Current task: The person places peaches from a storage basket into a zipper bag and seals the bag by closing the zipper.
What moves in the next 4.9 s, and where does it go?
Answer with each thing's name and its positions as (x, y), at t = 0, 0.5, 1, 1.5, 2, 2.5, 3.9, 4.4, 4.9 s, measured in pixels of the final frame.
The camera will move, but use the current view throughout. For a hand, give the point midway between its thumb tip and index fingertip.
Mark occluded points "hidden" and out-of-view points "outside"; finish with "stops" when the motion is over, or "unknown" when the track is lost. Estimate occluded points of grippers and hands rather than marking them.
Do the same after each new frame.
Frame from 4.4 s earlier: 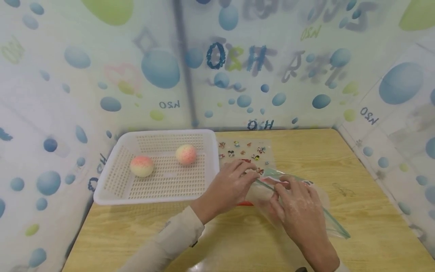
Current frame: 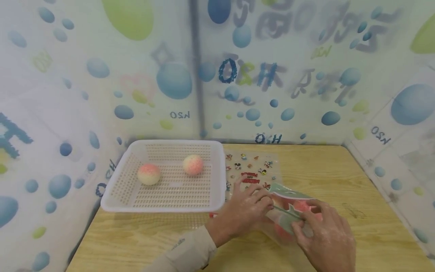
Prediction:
green zipper bag of peaches: (295, 215) (296, 215) (295, 215) (295, 215) (295, 214) (296, 216) (292, 223) (291, 228) (289, 229)
left hand: (268, 208) (275, 212) (272, 212) (270, 211) (269, 211) (267, 209) (256, 242) (245, 259) (242, 236)
right hand: (298, 219) (300, 220) (304, 222) (309, 223) (316, 219) (322, 219) unknown

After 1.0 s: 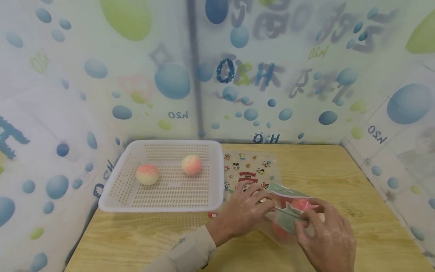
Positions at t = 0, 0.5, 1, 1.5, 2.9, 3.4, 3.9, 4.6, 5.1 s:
green zipper bag of peaches: (293, 214) (293, 214) (292, 213) (293, 214) (290, 222) (289, 227) (288, 228) (284, 225) (289, 222)
left hand: (270, 211) (268, 210) (267, 210) (265, 208) (254, 241) (243, 258) (241, 235) (234, 237) (233, 238)
right hand: (301, 221) (306, 222) (313, 218) (319, 218) unknown

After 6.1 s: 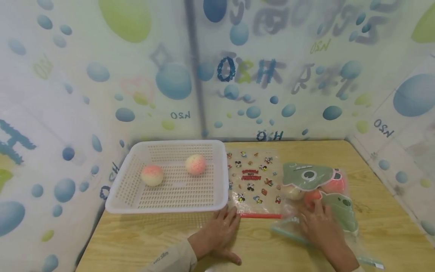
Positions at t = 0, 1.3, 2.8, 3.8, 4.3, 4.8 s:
green zipper bag of peaches: (318, 206) hidden (326, 171) stops
red zipper bag with cartoon print: (253, 182) (253, 182) (258, 189) (260, 192) stops

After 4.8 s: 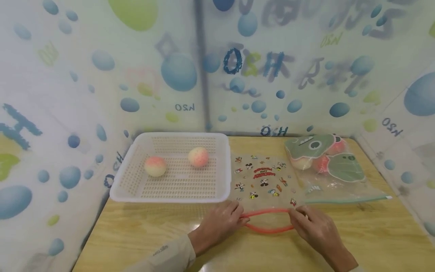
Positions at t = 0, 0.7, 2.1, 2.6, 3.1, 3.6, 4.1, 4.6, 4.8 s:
pink and yellow peach: (198, 157) (198, 157) (198, 159) (194, 165) (196, 168) (220, 181) (225, 187) (252, 224) (258, 228)
left hand: (240, 217) (226, 191) (195, 158) (194, 163) (195, 168) (215, 185) (222, 193) (247, 230) (252, 235)
right hand: (286, 214) (287, 205) (287, 205) (287, 204) (285, 203) (284, 203) stops

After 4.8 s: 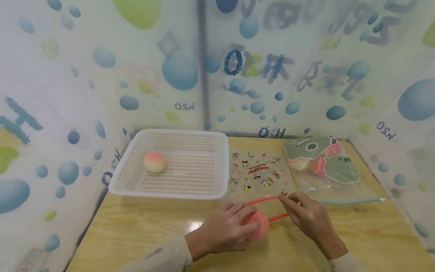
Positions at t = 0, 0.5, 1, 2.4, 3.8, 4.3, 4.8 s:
pink and yellow peach: (256, 226) (259, 225) (259, 220) (260, 192) stops
left hand: (250, 233) (256, 224) (258, 221) (236, 213) (172, 155) (156, 162) (155, 164)

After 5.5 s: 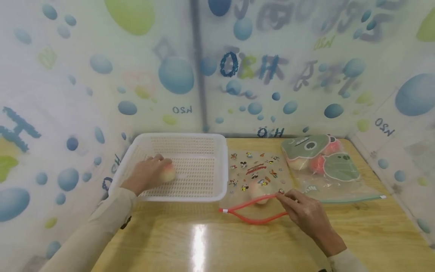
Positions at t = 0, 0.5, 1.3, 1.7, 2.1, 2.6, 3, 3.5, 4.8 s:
pink and yellow peach: (165, 172) (171, 172) (191, 172) (209, 184) (227, 198) (254, 225) (254, 220) (256, 210) hidden
left hand: (164, 170) (169, 171) (186, 175) (203, 187) (223, 203) (249, 228) (251, 218) (259, 230) (247, 220)

